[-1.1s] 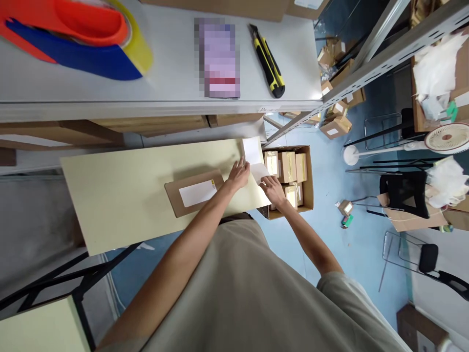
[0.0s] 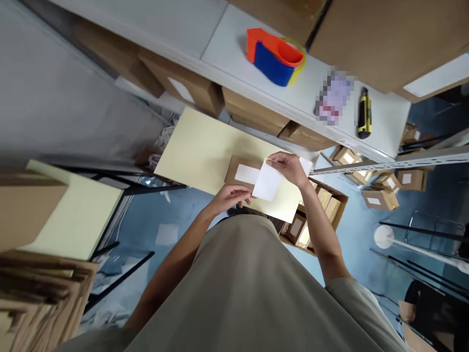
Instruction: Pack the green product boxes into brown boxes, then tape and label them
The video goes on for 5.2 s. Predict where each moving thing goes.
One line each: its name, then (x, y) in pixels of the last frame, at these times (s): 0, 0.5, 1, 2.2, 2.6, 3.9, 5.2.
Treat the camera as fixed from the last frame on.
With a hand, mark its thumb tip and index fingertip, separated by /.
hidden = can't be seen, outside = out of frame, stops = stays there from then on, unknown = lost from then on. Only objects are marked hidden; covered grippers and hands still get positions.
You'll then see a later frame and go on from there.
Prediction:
white adhesive label: (267, 181) (238, 204) (215, 241) (244, 202) (247, 182) (218, 203) (247, 176)
left hand: (253, 194)/(253, 195) (228, 225)/(230, 225) (213, 237)/(217, 236) unknown
right hand: (265, 162)/(266, 161) (228, 183)/(233, 176) (211, 243)/(210, 244) (249, 205)/(251, 207) (254, 193)/(253, 195) (225, 216)/(223, 220) (262, 180)/(259, 183)

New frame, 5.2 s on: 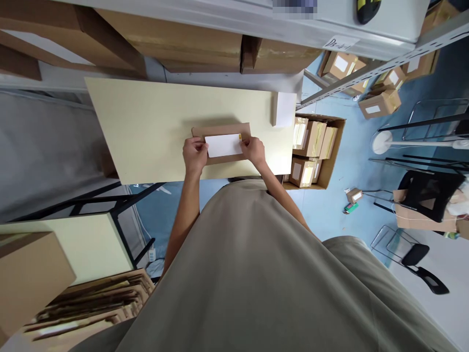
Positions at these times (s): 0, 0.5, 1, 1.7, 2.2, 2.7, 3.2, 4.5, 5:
small sealed brown box: (222, 143) (222, 143) (222, 143) (222, 143) (222, 143) (222, 143) (222, 143) (267, 195) (317, 195)
left hand: (206, 145)/(201, 138) (207, 145)/(201, 138) (207, 145)/(202, 139) (205, 145)/(203, 140) (201, 150)/(199, 142) (202, 151)/(200, 142) (203, 151)/(201, 144) (248, 189)/(244, 180) (307, 191)/(311, 182)
right hand: (242, 143)/(241, 149) (244, 144)/(242, 149) (226, 147)/(232, 130) (205, 170)/(207, 137) (208, 176)/(202, 145) (210, 179)/(206, 152) (214, 178)/(207, 151) (283, 206)/(277, 194) (314, 211)/(305, 208)

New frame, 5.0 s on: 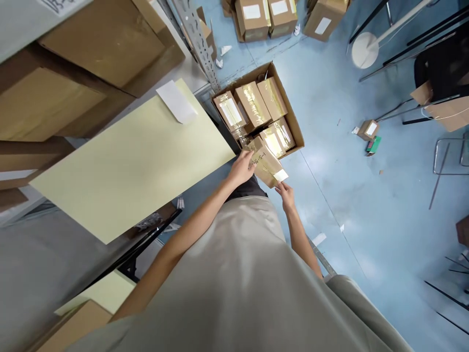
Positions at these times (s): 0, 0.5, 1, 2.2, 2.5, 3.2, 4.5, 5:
small sealed brown box: (265, 162) (260, 156) (254, 157) stops
left hand: (254, 164)/(256, 151) (255, 153)/(257, 143) (224, 183)/(228, 178) outside outside (260, 330)/(261, 323) (262, 259)/(261, 258) (260, 257)/(260, 255)
right hand: (278, 180)/(274, 181) (268, 171)/(267, 178) (237, 179)/(241, 181) outside outside (243, 339)/(242, 330) unknown

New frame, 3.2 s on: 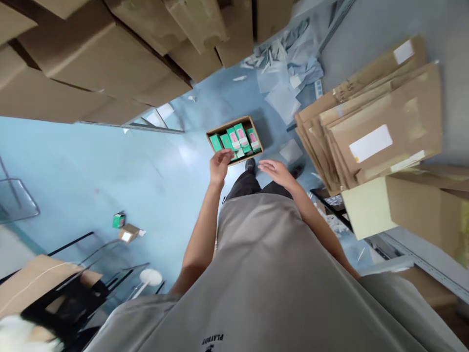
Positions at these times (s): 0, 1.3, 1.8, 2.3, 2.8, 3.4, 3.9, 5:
green and pink product box: (240, 137) (238, 132) (239, 138) (262, 163) (319, 243) (336, 328) (348, 345) outside
left hand: (233, 151)/(232, 150) (232, 132)/(233, 126) (235, 130)/(235, 127) (255, 156)/(258, 151) (321, 231)/(325, 229) (343, 334)/(344, 323) (350, 345)/(349, 330) outside/(363, 341)

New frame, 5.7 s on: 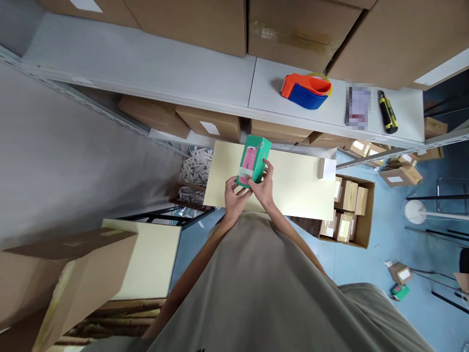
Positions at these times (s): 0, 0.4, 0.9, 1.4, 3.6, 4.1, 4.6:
green and pink product box: (254, 161) (253, 163) (249, 162) (246, 163) (240, 179) (253, 175) (247, 176)
right hand: (246, 177)/(262, 159) (250, 175)/(262, 159) (246, 173)/(257, 161) (242, 174)/(260, 160) (246, 201)/(234, 198) (270, 164)/(265, 159) (253, 178)/(250, 186)

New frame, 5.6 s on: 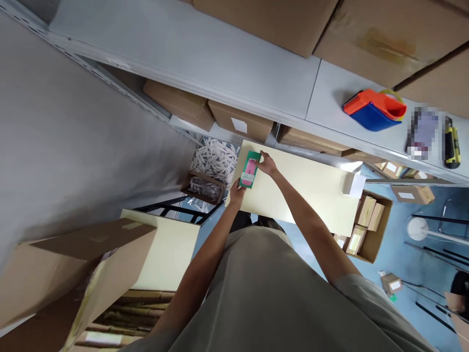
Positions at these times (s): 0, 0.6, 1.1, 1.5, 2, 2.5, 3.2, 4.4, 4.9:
foldable brown cardboard box: hidden hidden outside outside outside outside outside (317, 208) (322, 211)
left hand: (248, 186)/(244, 176) (242, 203)/(236, 199) (193, 286)/(196, 285) outside outside unknown
right hand: (250, 161)/(259, 150) (262, 209)/(261, 198) (228, 245)/(227, 238) (209, 270)/(212, 261) (159, 336)/(168, 317) outside (203, 312)/(210, 276) (319, 206)/(313, 196) (318, 210)/(315, 198)

